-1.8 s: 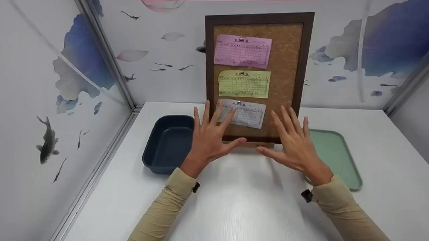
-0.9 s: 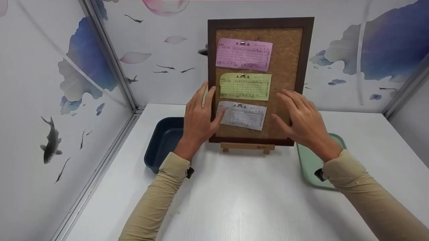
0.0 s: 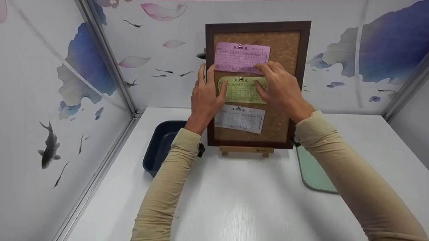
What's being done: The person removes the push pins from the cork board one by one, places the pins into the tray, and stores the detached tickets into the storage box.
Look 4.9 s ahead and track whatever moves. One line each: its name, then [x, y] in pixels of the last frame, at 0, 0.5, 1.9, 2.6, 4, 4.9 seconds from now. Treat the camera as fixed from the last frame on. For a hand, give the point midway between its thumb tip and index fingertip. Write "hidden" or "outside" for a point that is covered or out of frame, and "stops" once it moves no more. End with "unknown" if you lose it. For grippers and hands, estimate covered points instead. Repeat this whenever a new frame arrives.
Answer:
left hand: [224, 74] [224, 60] [220, 64] stops
right hand: [258, 77] [249, 65] [245, 52] stops

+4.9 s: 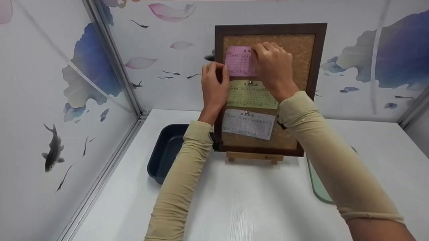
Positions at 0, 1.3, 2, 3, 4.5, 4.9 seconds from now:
pink paper ticket: [249, 62] [243, 71] [234, 80] [216, 102] [178, 148] [184, 161]
silver push pin: hidden hidden [317, 78] [336, 130] [321, 159] [321, 161]
left hand: [230, 69] [220, 76] [213, 84] [188, 104] [172, 126] [179, 134]
right hand: [256, 52] [278, 65] [320, 82] [340, 131] [324, 158] [324, 161]

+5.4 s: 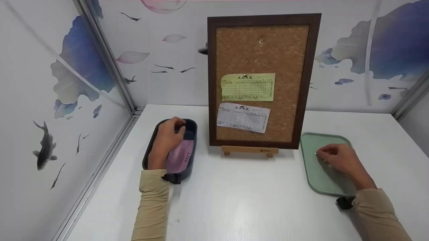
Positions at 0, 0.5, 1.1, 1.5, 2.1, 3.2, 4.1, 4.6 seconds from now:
left hand: [189, 125] [197, 123] [199, 121] [204, 118] [212, 113] [224, 87] stops
right hand: [319, 152] [319, 153] [324, 147] [322, 135] [305, 122] [276, 102] [259, 91] [252, 87]

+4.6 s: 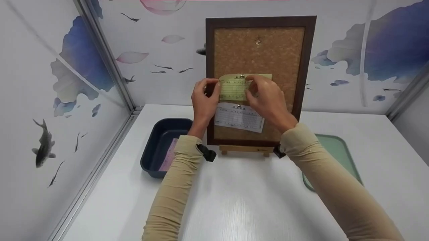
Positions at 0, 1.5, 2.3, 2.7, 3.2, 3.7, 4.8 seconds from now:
yellow-green paper ticket: [243, 88] [239, 88] [239, 88] [240, 88] [241, 88] [243, 87] [230, 89]
silver push pin: [242, 76] [242, 75] [242, 75] [242, 75] [243, 75] [247, 76] [272, 80]
left hand: [223, 84] [223, 84] [223, 84] [223, 84] [223, 84] [221, 84] [208, 87]
right hand: [249, 87] [245, 78] [246, 78] [246, 78] [247, 78] [251, 78] [276, 82]

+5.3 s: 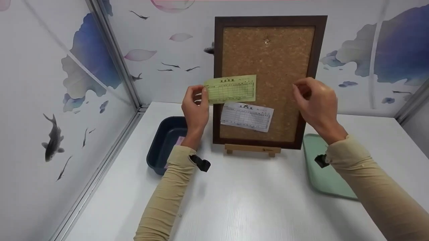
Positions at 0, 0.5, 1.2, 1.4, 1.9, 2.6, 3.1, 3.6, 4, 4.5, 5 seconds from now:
yellow-green paper ticket: [231, 90] [220, 93] [211, 98] [209, 100] [205, 105] [200, 111] [188, 126] [184, 138] [185, 148] [188, 149] [184, 150]
silver push pin: [293, 84] [311, 88] [323, 102] [323, 107] [329, 121] [326, 140] [325, 147] [325, 150] [327, 153] stops
left hand: [209, 89] [200, 93] [193, 99] [192, 100] [186, 107] [181, 112] [172, 112] [182, 118] [192, 131] [194, 135] [195, 135]
right hand: [297, 87] [315, 90] [327, 104] [327, 108] [331, 123] [329, 142] [328, 148] [328, 150] [330, 153] stops

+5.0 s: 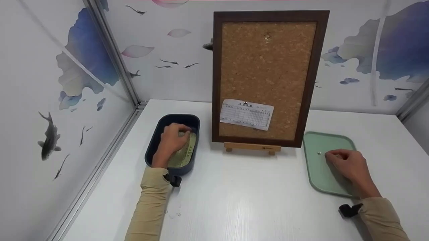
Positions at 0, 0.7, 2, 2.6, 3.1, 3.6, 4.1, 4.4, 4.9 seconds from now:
left hand: [194, 133] [195, 130] [203, 119] [213, 115] [222, 107] [228, 103] stops
right hand: [328, 154] [331, 152] [324, 137] [297, 132] [275, 125] [260, 118] [253, 112] [251, 109] [249, 107]

